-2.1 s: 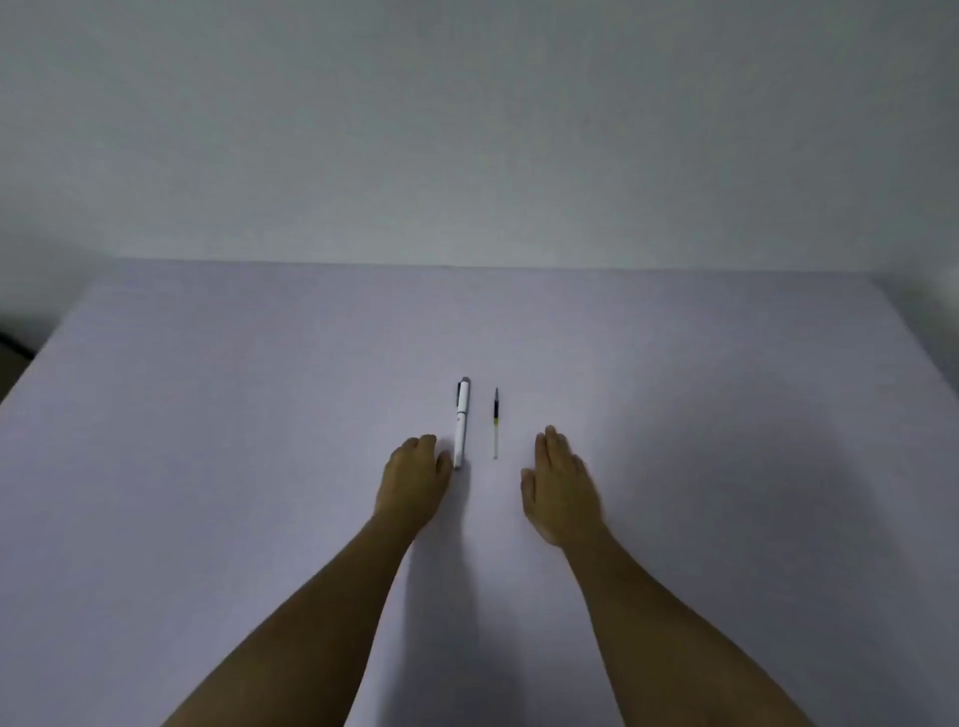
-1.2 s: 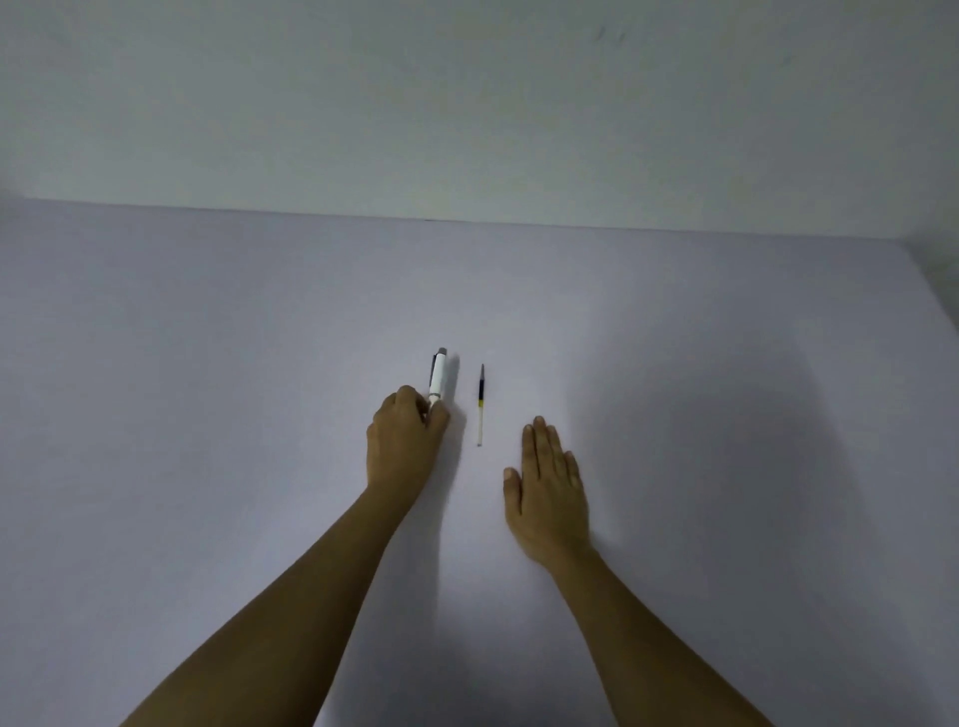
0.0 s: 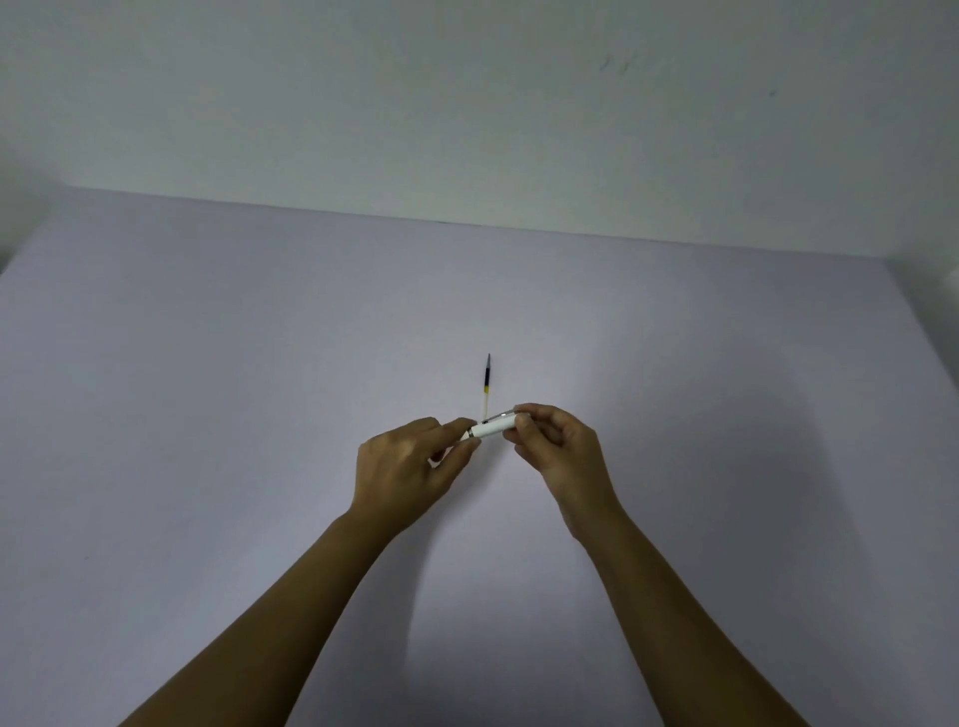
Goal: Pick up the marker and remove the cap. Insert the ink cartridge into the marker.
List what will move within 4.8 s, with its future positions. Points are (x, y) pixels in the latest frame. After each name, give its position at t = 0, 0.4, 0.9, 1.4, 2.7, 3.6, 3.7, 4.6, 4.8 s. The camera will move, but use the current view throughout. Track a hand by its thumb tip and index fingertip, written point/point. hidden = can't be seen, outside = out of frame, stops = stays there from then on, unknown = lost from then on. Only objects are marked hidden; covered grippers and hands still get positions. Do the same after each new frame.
white marker barrel: (456, 442) (425, 435) (434, 431) (446, 429) (464, 432) (462, 444) (459, 442) (461, 427) (462, 420)
white marker cap with clip: (494, 424) (522, 433) (525, 441) stops
metal marker tip section: hidden (453, 408) (464, 400) (486, 410) hidden (504, 447) (521, 443) (524, 424) (514, 418)
left hand: (472, 438)/(472, 429) (433, 438)/(429, 418) (434, 436)/(434, 425) (445, 439)/(446, 426) (456, 444)/(438, 437) (451, 452)/(440, 441) (449, 452)/(438, 439) (451, 435)/(443, 425) (453, 430)/(444, 420)
right hand: (519, 416)/(513, 412) (538, 416)/(532, 411) (535, 415)/(539, 412) (510, 386)/(499, 380) (495, 431)/(499, 430) (505, 418)/(506, 440) (500, 437)/(502, 432) (503, 427)/(505, 396) (511, 394)/(509, 408)

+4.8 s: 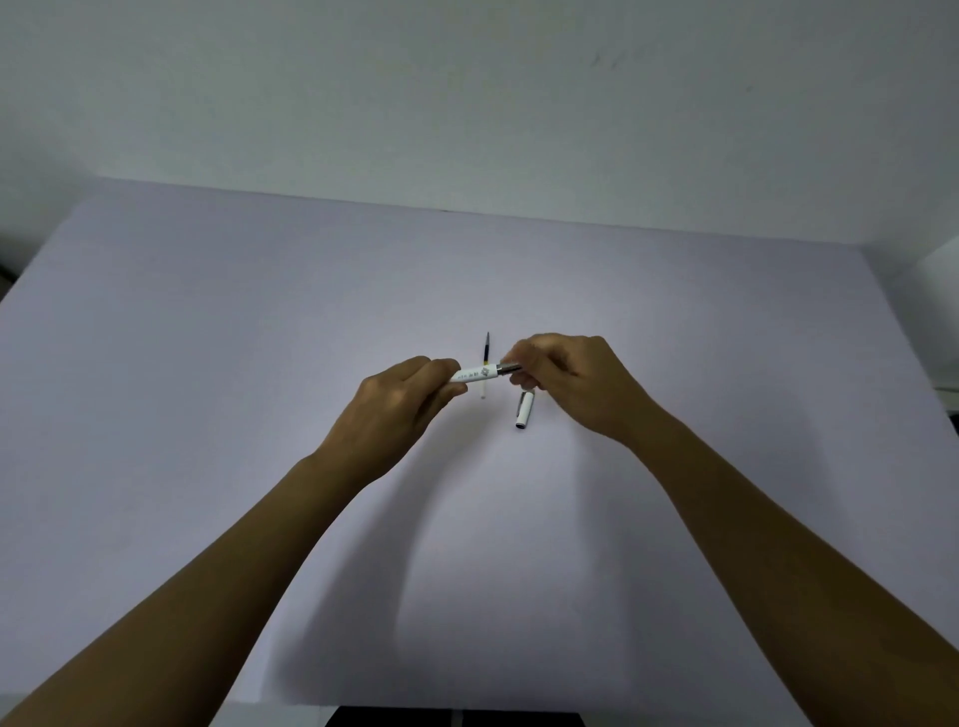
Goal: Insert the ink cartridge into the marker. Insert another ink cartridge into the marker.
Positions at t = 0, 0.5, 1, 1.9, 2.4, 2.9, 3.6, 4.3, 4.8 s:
white marker barrel: (466, 375) (468, 371) (465, 374) (460, 370) (453, 375) (448, 375) (444, 376) (413, 355) (416, 353)
metal marker tip section: (511, 367) (505, 362) (508, 366) (564, 377) (536, 410) stops
white ink cartridge: hidden hidden hidden (509, 354) (496, 341) (491, 342) (532, 309) (494, 350) (499, 361)
left hand: (458, 384)/(450, 378) (457, 379)/(449, 373) (456, 383)/(450, 378) (452, 380)/(447, 376) (446, 384)/(440, 382) (439, 386)/(435, 385) (437, 388)/(431, 390) (406, 367)/(402, 372) (409, 365)/(405, 370)
right hand: (509, 353)/(507, 367) (505, 353)/(508, 368) (507, 352)/(507, 352) (566, 372)/(565, 362) (533, 407)/(544, 408) (546, 368)/(545, 377) (549, 301)/(541, 300) (495, 352)/(508, 348) (483, 351)/(497, 344)

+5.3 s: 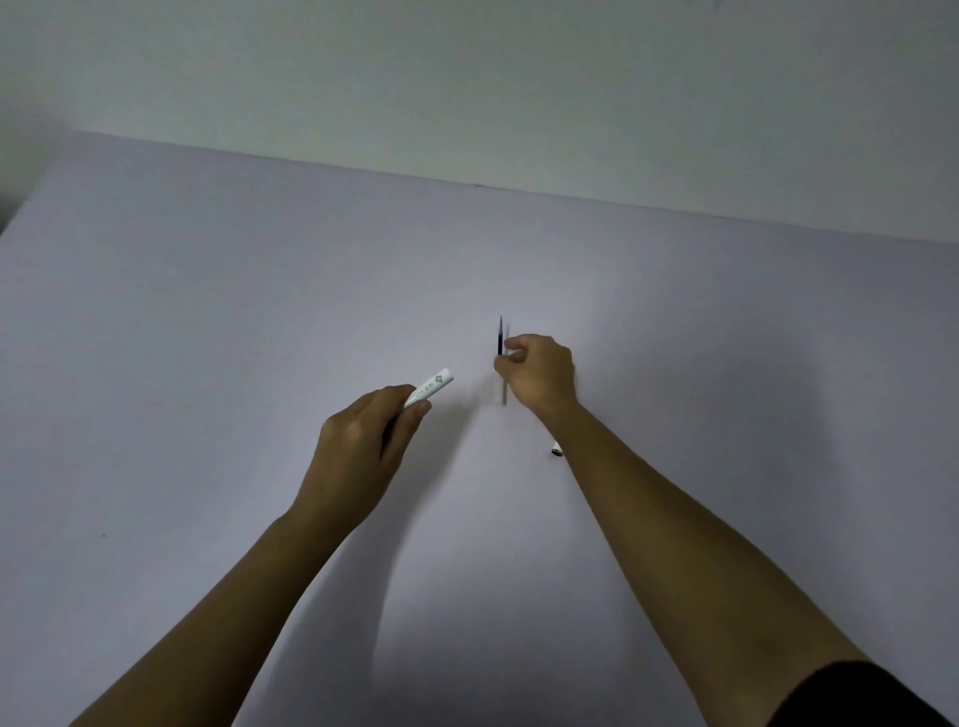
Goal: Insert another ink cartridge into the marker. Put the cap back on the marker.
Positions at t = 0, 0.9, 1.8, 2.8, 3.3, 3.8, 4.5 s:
white marker barrel: (427, 388) (482, 391) (495, 388) (481, 404) (495, 414) (495, 415) (504, 409)
metal marker tip section: (584, 441) (584, 441) (584, 441) (600, 436) (607, 362) (583, 377) (579, 408)
black and yellow ink cartridge: (502, 360) (558, 346) (537, 364) (523, 381) (540, 395) (542, 398) hidden
left hand: (420, 406)/(414, 409) (478, 401)/(472, 400) (482, 408)/(471, 425) (467, 425)/(454, 444) (478, 435)/(465, 446) (472, 437)/(459, 445) (478, 420)/(475, 420)
right hand: (503, 357)/(509, 343) (549, 340)/(545, 335) (566, 352)/(555, 358) (594, 430)/(591, 439) (603, 358)/(610, 353) (581, 373)/(591, 352) (566, 406)/(579, 401)

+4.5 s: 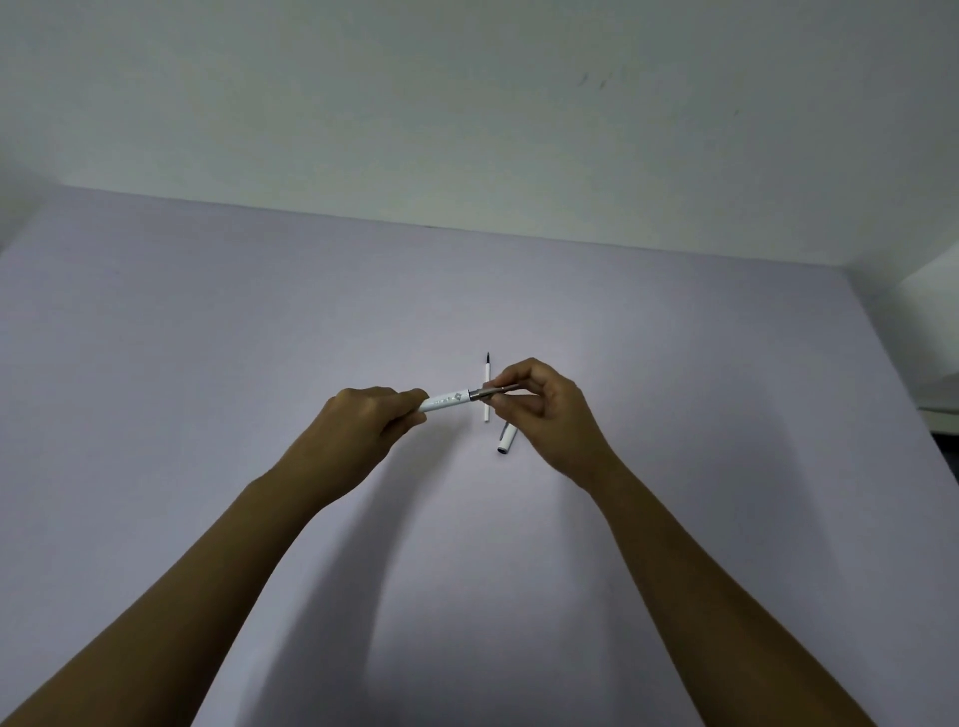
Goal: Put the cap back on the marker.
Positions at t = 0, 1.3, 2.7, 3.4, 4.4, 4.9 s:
white marker barrel: (441, 402) (437, 391) (444, 396) (446, 399) (427, 385) (423, 387)
white marker cap with clip: (508, 436) (508, 436) (508, 436) (508, 436) (511, 428) (521, 340)
metal marker tip section: (494, 391) (491, 377) (502, 383) (503, 389) (475, 369) (467, 366)
right hand: (491, 396)/(498, 389) (479, 393)/(483, 357) (482, 390)/(486, 372) (482, 387)/(489, 393) (513, 424)/(520, 414) (525, 331)/(539, 318)

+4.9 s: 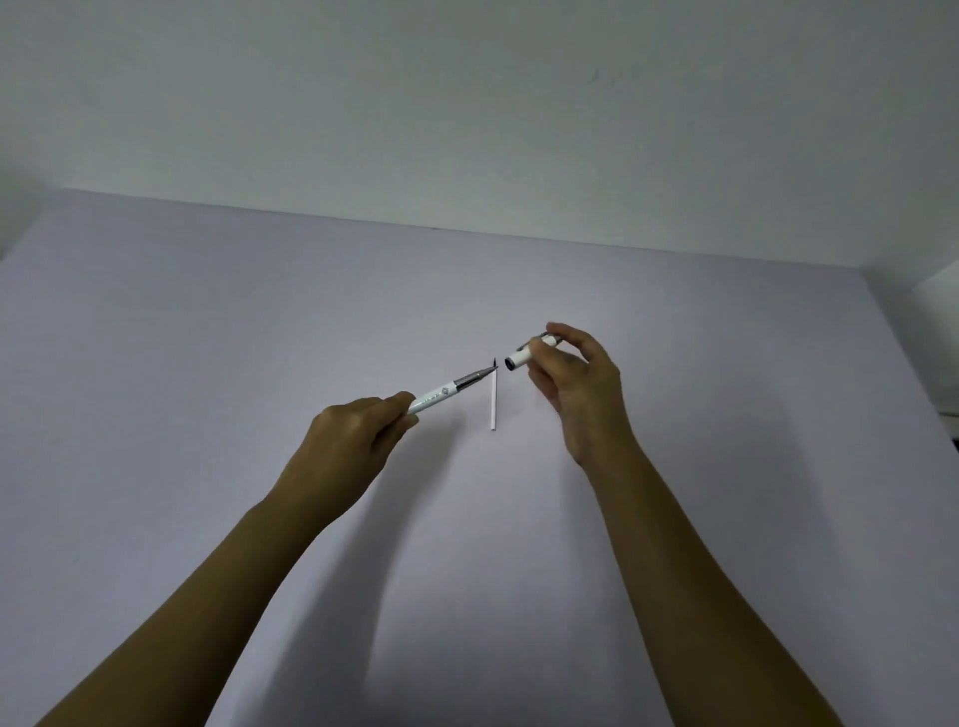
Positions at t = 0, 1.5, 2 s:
white marker cap with clip: (530, 351) (453, 367) (452, 363)
left hand: (410, 422)/(408, 418) (439, 414)/(434, 435) (453, 421)/(437, 424)
right hand: (534, 340)/(548, 327) (515, 450)/(536, 418) (512, 453)/(536, 420)

